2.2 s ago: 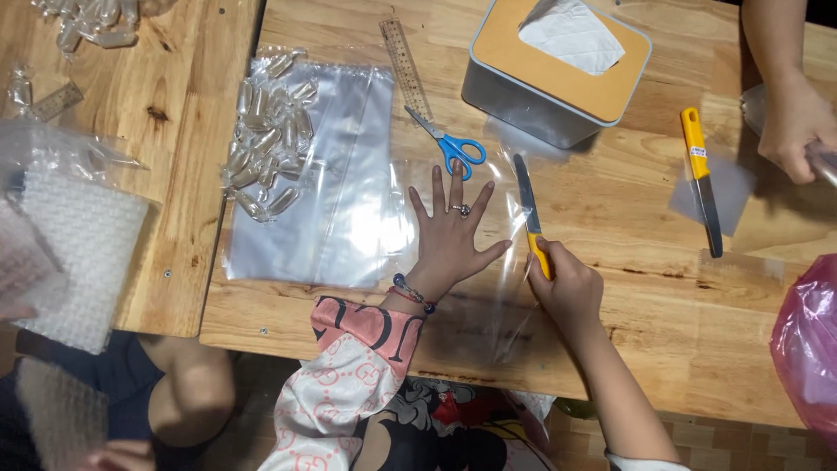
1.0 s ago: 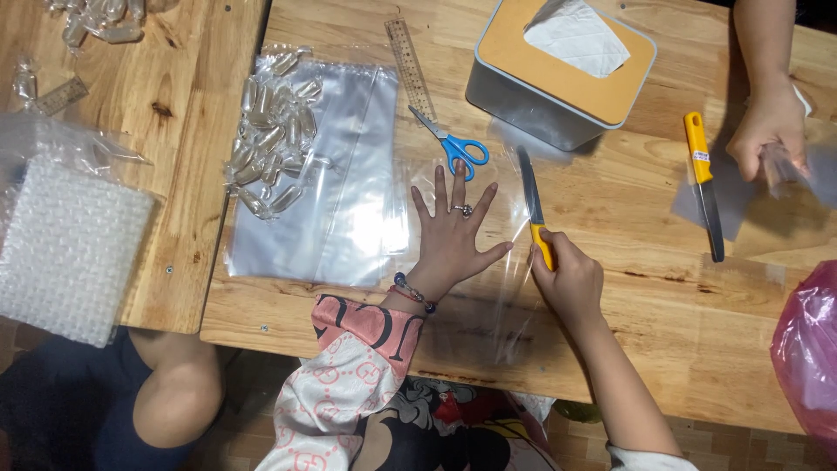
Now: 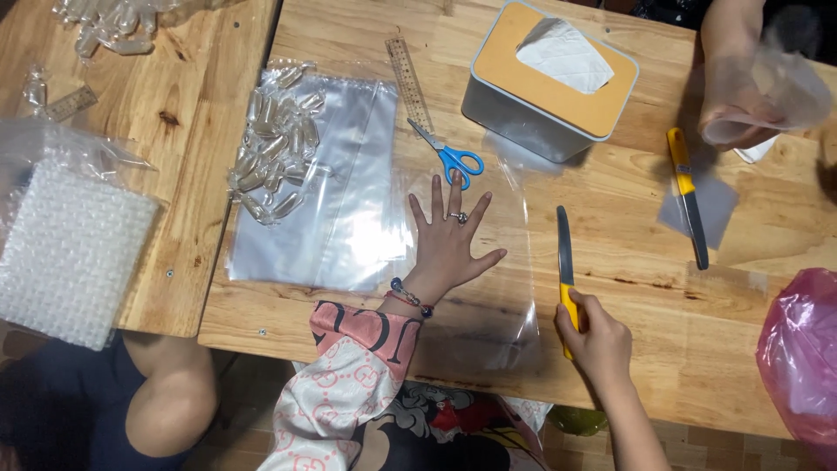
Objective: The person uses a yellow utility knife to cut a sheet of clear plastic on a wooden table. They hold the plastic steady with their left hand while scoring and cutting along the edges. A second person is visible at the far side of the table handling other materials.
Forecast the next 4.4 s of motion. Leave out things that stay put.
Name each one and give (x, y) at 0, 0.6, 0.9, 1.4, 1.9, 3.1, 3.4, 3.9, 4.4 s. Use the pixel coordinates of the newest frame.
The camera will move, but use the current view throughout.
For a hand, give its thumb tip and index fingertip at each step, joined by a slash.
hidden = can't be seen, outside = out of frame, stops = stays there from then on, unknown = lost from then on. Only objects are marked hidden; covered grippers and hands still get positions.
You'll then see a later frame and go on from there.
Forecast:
yellow-handled knife: (566, 281) (578, 310) stops
blue-handled scissors: (447, 156) (447, 156) (447, 156) (443, 152) (440, 152) (445, 166) (445, 178) stops
gray tissue box with orange lid: (549, 84) (549, 84) (549, 84) (549, 80) (543, 67) (543, 68) (543, 68) (548, 52) (557, 43)
left hand: (505, 255)/(489, 194) (499, 247)/(472, 225) (489, 224)/(479, 210) (509, 160)/(511, 146) (497, 184)/(484, 163) (500, 216)/(498, 201) (511, 202)/(513, 178) (513, 92)/(508, 56) (532, 73)/(548, 43)
right hand: (562, 312)/(571, 300) (527, 260)/(526, 241) (510, 259)/(505, 248) (568, 142)/(617, 66) (529, 157)/(516, 115) (530, 184)/(521, 163) (517, 185)/(509, 160) (493, 161)/(494, 139) (485, 145)/(488, 135)

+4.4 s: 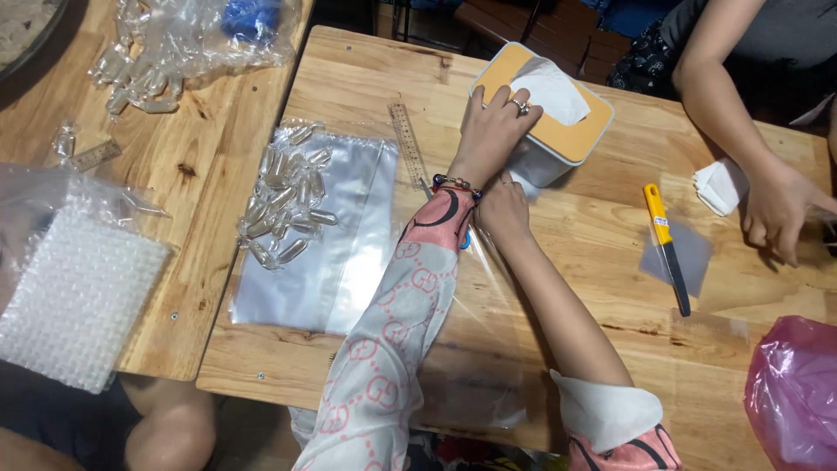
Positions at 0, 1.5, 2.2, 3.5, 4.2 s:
clear plastic sheet: (468, 323) (454, 336) (430, 350) (444, 376) (444, 378)
left hand: (519, 137)/(531, 113) (438, 408)/(451, 376) (443, 416)/(437, 370) (426, 451)/(434, 436) (417, 401)/(422, 360)
right hand: (478, 196)/(481, 187) (496, 242)/(488, 225) (477, 395)/(468, 350) (485, 330)/(497, 298) (552, 311)/(560, 293)

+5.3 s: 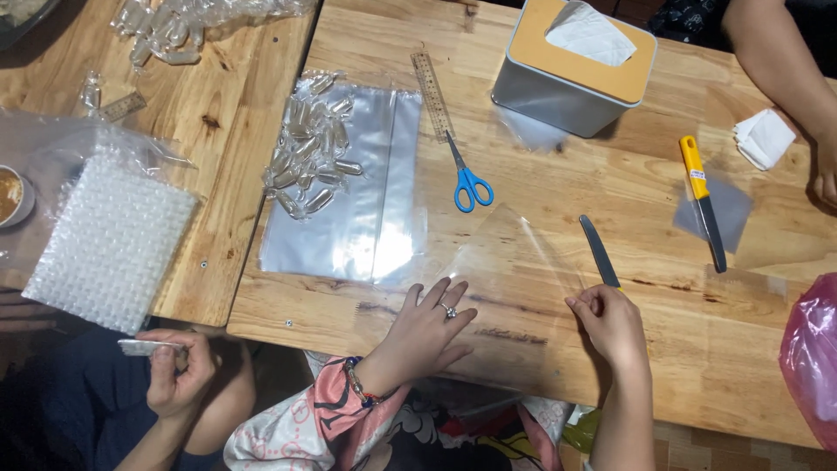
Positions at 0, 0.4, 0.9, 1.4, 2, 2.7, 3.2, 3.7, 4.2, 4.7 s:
yellow-handled knife: (612, 283) (612, 283) (612, 283) (615, 282) (617, 281) (620, 329) (596, 306) stops
clear plastic sheet: (473, 311) (500, 296) (503, 279) (487, 255) (501, 242) (500, 248) (492, 246) (507, 247) stops
blue-handled scissors: (466, 175) (466, 176) (457, 149) (456, 168) (456, 170) (456, 170) (457, 170) (513, 173) (616, 209) (611, 183)
left hand: (470, 349)/(470, 312) (451, 218)/(461, 214) (464, 180)/(461, 175) (481, 222)/(474, 197) (526, 318)/(550, 277) (529, 337)/(552, 294) (522, 325)/(537, 296) (526, 326)/(548, 293) (528, 324)/(549, 292) (528, 315)/(546, 292)
right hand: (572, 300)/(581, 310) (602, 258)/(624, 237) (595, 213)/(607, 183) (539, 203)/(554, 168) (600, 307)/(645, 287) (614, 360)/(628, 344) (446, 206)/(474, 166) (511, 198)/(525, 169) (609, 227)/(627, 209) (606, 195)/(621, 183)

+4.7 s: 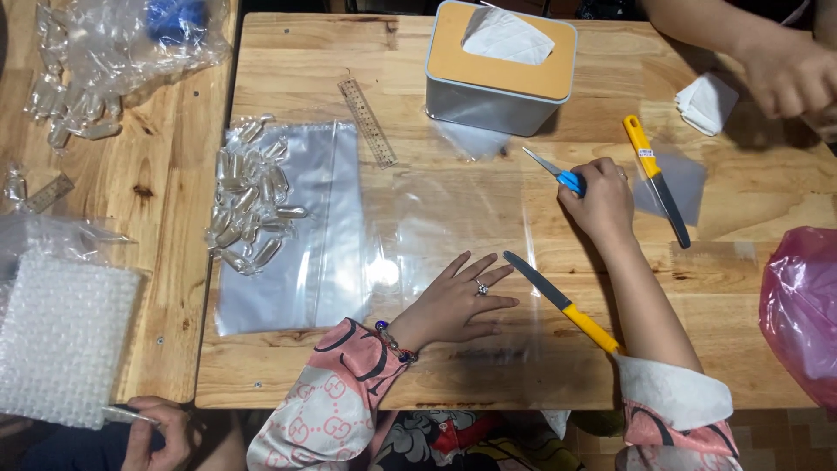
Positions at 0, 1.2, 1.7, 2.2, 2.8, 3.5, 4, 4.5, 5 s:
yellow-handled knife: (566, 306) (633, 353) (597, 423) (575, 419) (561, 434) (561, 413) (550, 392) (554, 399) (559, 405)
left hand: (499, 331)/(514, 304) (498, 346)/(512, 293) (518, 353)/(534, 313) (515, 349)/(535, 314) (513, 343)/(536, 314) (515, 352)/(535, 313) (525, 360)/(545, 315) stops
right hand: (561, 189)/(574, 174) (629, 398)/(650, 381) (606, 460)/(618, 451) (591, 454)/(598, 445) outside/(587, 459) (567, 456)/(574, 431) (546, 437)/(554, 395) (552, 439)/(557, 402) (558, 445)/(563, 411)

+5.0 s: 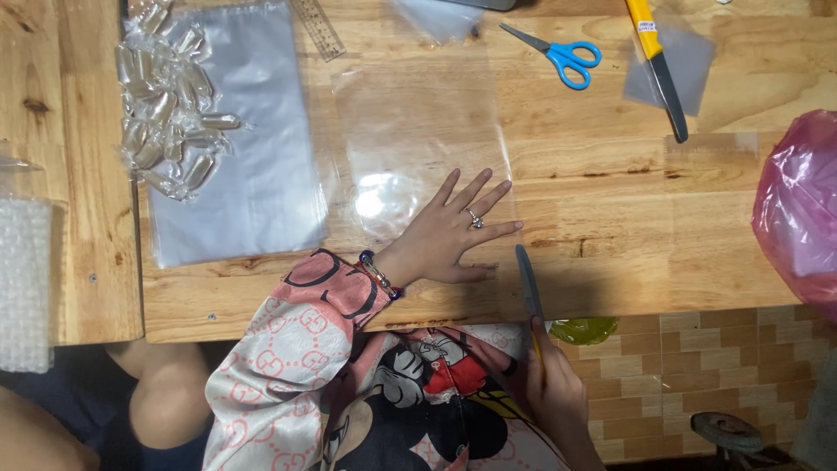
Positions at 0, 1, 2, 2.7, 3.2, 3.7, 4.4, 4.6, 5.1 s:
yellow-handled knife: (535, 317) (535, 309) (532, 302) (527, 290) (521, 287) (523, 280) (520, 267) (520, 267) (521, 277)
left hand: (497, 273)/(522, 223) (497, 271)/(522, 223) (498, 272)/(523, 222) (497, 271)/(522, 222) (492, 274)/(514, 204) stops
right hand: (532, 354)/(538, 322) (533, 349)/(537, 315) (530, 342)/(535, 306) (525, 329)/(529, 289) (520, 328)/(523, 289) (521, 323)/(528, 283) (520, 308)/(526, 270) (520, 300)/(524, 267) (519, 315)/(528, 279)

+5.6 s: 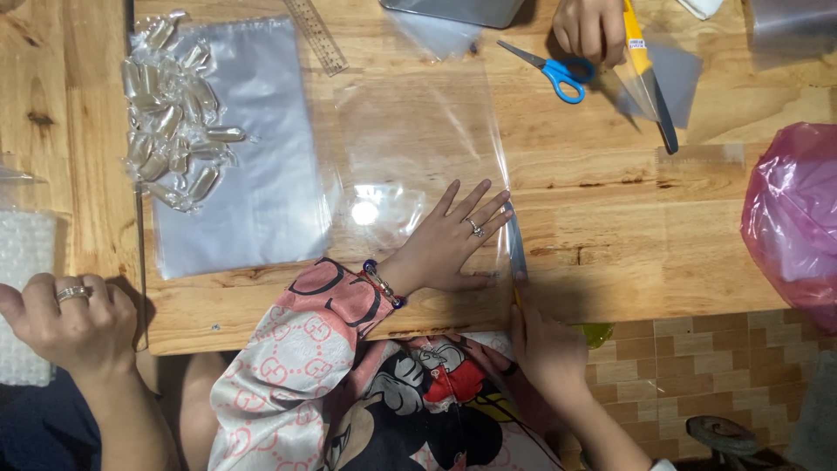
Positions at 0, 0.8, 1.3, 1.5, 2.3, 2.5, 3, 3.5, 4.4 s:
yellow-handled knife: (518, 276) (524, 278) (522, 270) (524, 269) (518, 270) (519, 260) (525, 266) (518, 247) (516, 239)
left hand: (493, 282)/(513, 212) (492, 286)/(513, 212) (492, 285)/(513, 215) (496, 283)/(513, 216) (497, 250)/(498, 195) (494, 251)/(498, 186) (493, 250)/(500, 178) stops
right hand: (516, 312)/(525, 276) (523, 316)/(529, 281) (519, 304)/(522, 265) (526, 305)/(529, 272) (519, 311)/(524, 275) (520, 296)/(521, 258) (529, 303)/(527, 266) (519, 285)/(519, 245) (518, 275)/(516, 236)

